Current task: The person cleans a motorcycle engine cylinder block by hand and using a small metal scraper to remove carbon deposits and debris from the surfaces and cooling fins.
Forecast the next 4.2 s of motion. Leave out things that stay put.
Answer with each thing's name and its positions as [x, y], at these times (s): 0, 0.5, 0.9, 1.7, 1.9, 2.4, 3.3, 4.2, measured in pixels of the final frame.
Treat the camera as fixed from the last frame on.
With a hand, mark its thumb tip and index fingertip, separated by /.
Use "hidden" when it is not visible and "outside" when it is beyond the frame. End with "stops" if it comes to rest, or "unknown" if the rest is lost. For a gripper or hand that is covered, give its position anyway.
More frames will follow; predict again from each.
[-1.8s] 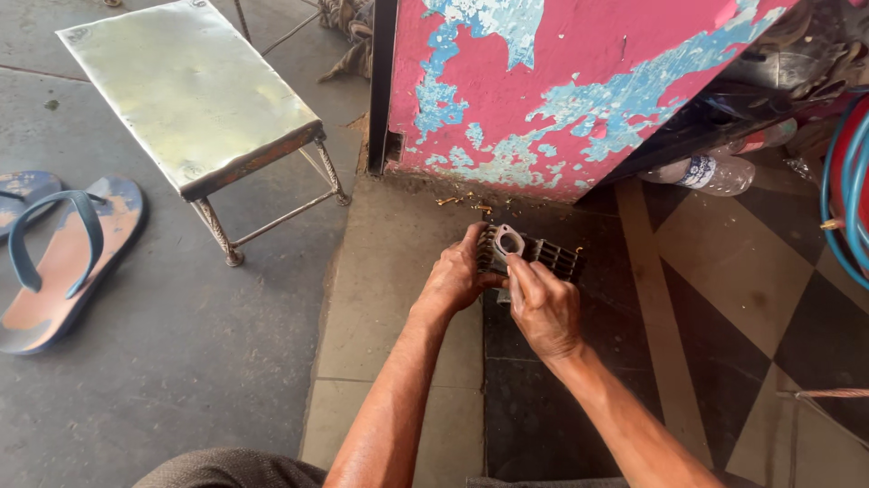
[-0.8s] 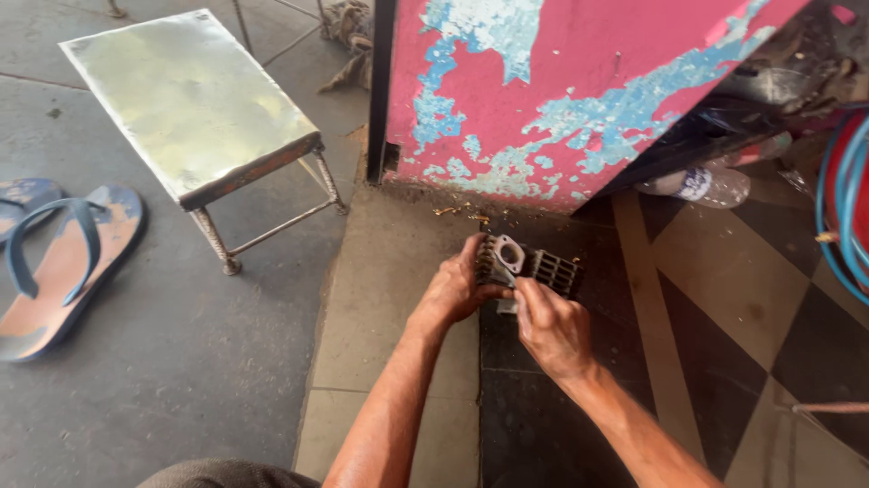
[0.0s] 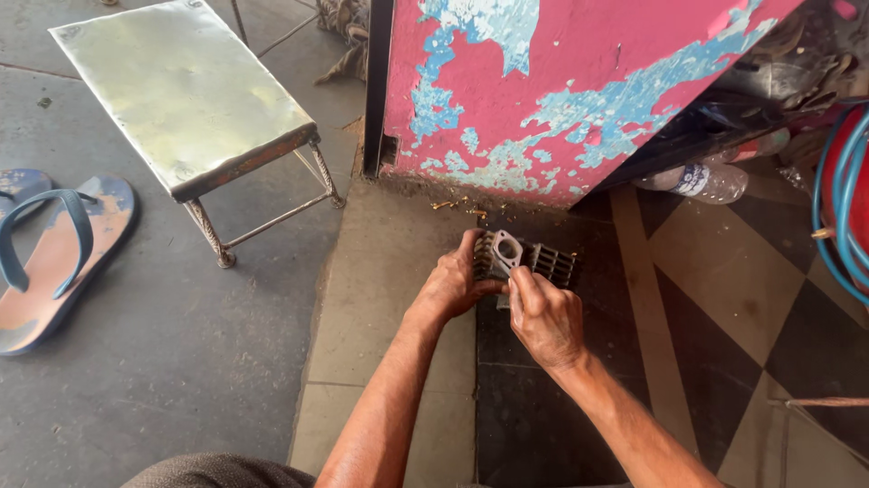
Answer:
small flat metal scraper: [505, 270] [503, 266] [511, 273] [510, 270] [519, 275] [530, 279] [518, 275] [514, 275]
right hand: [514, 282]/[515, 283] [512, 278]/[513, 277] [513, 277]/[514, 277] [518, 288]/[517, 277] [528, 290]/[527, 281] [535, 285]/[533, 279] [525, 276]/[524, 268] [519, 280]/[520, 274]

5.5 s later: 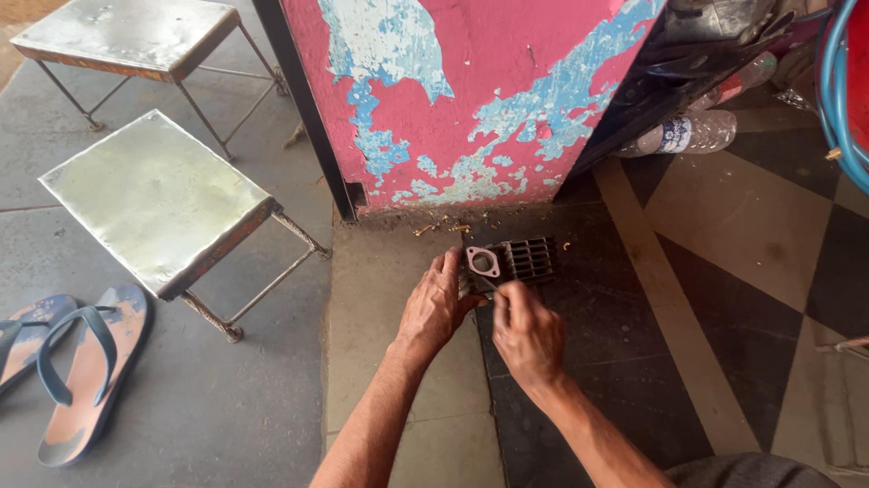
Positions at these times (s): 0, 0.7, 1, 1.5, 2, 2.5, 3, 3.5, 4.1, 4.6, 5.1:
finned engine cylinder block: [505, 266] [506, 262] [505, 264] [503, 259] [506, 257] [500, 259] [501, 264] [503, 265] [524, 255] [480, 272] [469, 279]
small flat metal scraper: [492, 286] [497, 283] [495, 285] [495, 279] [495, 275] [517, 276] [539, 277] [545, 292] [573, 287] [530, 260] [528, 269]
left hand: [481, 300]/[458, 248] [480, 298]/[455, 246] [479, 297]/[455, 245] [480, 296]/[455, 246] [480, 297]/[456, 245] [479, 295]/[453, 243] [480, 293]/[455, 245] [480, 294]/[458, 245] [527, 303]/[519, 210] [475, 317]/[443, 244] [456, 331]/[419, 252]
right hand: [500, 289]/[504, 294] [498, 284]/[503, 289] [499, 284]/[503, 290] [504, 287]/[509, 294] [498, 278]/[502, 284] [497, 277]/[505, 281] [550, 281]/[553, 284] [559, 299]/[555, 297] [579, 293]/[574, 289] [529, 270]/[521, 275] [532, 279]/[521, 280]

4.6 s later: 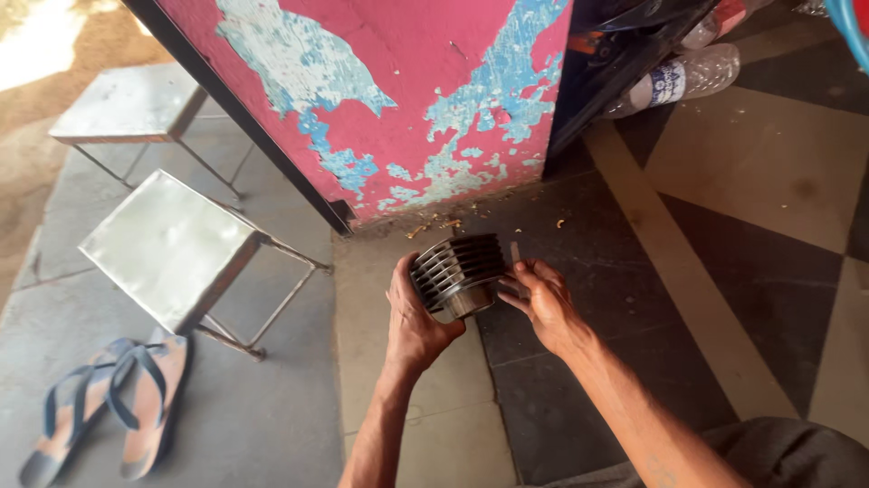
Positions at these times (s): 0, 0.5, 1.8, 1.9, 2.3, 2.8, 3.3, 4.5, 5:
finned engine cylinder block: [458, 275] [451, 283] [440, 278] [440, 273] [443, 266] [446, 260] stops
small flat metal scraper: [516, 255] [501, 266] [498, 278] [490, 270] [448, 261] [446, 244] hidden hidden [476, 213]
left hand: [460, 319]/[416, 254] [449, 333]/[406, 263] [467, 312]/[399, 252] [468, 310]/[400, 249] [468, 306]/[398, 244] [469, 305]/[403, 240] [469, 306]/[401, 239] [469, 306]/[406, 235] [472, 305]/[410, 234]
right hand: [516, 265]/[510, 271] [504, 276]/[498, 277] [512, 283]/[507, 278] [501, 277]/[496, 269] [451, 256]/[443, 250] [459, 239]/[453, 237] [472, 241]/[466, 246] [488, 242]/[488, 248] [483, 207]/[478, 204]

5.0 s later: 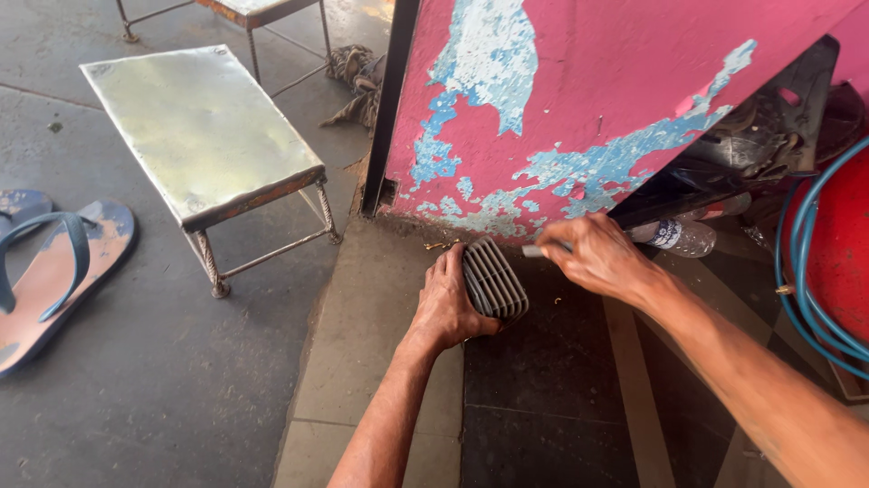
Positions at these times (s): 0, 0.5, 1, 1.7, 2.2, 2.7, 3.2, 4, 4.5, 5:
finned engine cylinder block: [493, 282] [495, 283] [493, 281] [492, 286] [494, 285] [494, 284] [500, 288] stops
small flat metal scraper: [536, 251] hidden hidden hidden hidden hidden hidden hidden hidden [515, 257]
left hand: [498, 329]/[459, 241] [497, 331]/[464, 242] [493, 326]/[468, 236] [490, 330]/[472, 236] [492, 328]/[470, 234] [493, 326]/[468, 235] [506, 340]/[472, 234] [516, 335]/[480, 242] [508, 340]/[479, 245] [503, 340]/[472, 246]
right hand: [548, 249]/[539, 244] [521, 257]/[506, 253] [521, 254]/[514, 256] [527, 260]/[518, 260] [534, 256]/[521, 256] [526, 266]/[524, 265] [530, 273]/[525, 269] [531, 269]/[526, 268] [531, 276]/[526, 276] [533, 263]/[529, 270]

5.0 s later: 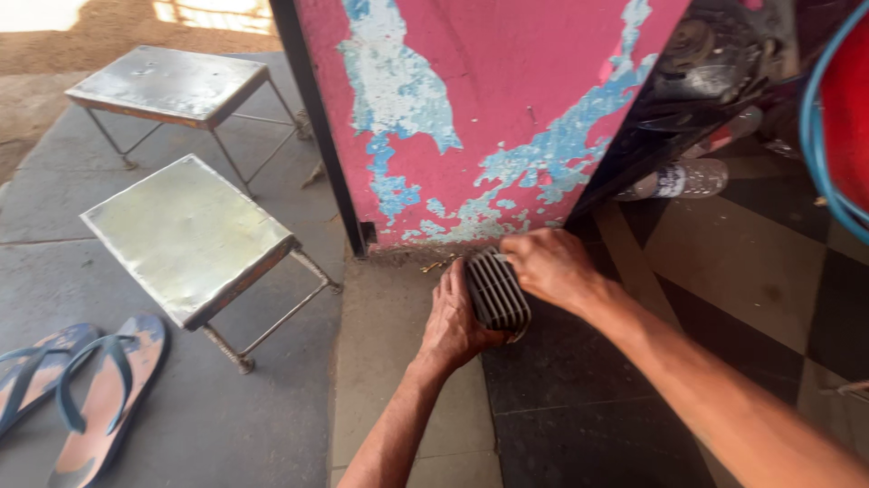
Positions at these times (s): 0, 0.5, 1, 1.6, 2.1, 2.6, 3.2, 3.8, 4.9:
small flat metal scraper: [501, 256] [503, 254] [505, 251] hidden hidden [473, 272] hidden hidden [490, 286]
right hand: [519, 257]/[518, 265] [517, 261]/[512, 266] [515, 247]/[512, 246] [500, 263]/[501, 265] [501, 275]/[492, 281] [481, 267]/[486, 275] [488, 268]/[484, 271] [493, 264]/[490, 274] [499, 287]/[496, 292]

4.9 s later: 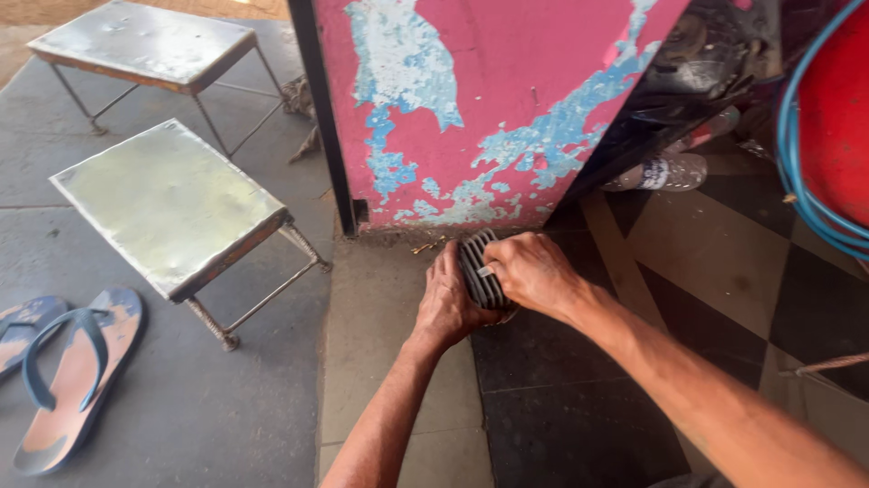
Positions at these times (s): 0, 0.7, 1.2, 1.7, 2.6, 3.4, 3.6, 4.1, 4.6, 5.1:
finned engine cylinder block: [486, 272] [484, 273] [493, 278] [458, 289] [525, 310] [535, 312] [534, 314] [523, 311] stops
small flat metal scraper: [486, 270] [561, 334] [553, 321] [548, 322] [567, 302] [581, 296] [579, 296] [550, 291] [593, 295] [593, 305]
round metal piston: hidden hidden hidden hidden [461, 312] [453, 307] [456, 289] [471, 276] [440, 303] [436, 313]
left hand: [505, 319]/[450, 241] [501, 319]/[450, 234] [533, 279]/[478, 225] [453, 290]/[428, 248] [529, 305]/[489, 267] [453, 326]/[437, 294] [454, 309]/[440, 275] [464, 298]/[451, 258] [438, 321]/[425, 287] [429, 337]/[421, 279]
right hand: [495, 271]/[492, 276] [572, 345]/[565, 335] [566, 331]/[555, 324] [561, 332]/[549, 325] [577, 332]/[566, 313] [565, 327]/[572, 308] [564, 328]/[571, 309] [516, 353]/[543, 299] [596, 319]/[584, 307] [599, 319]/[596, 298]

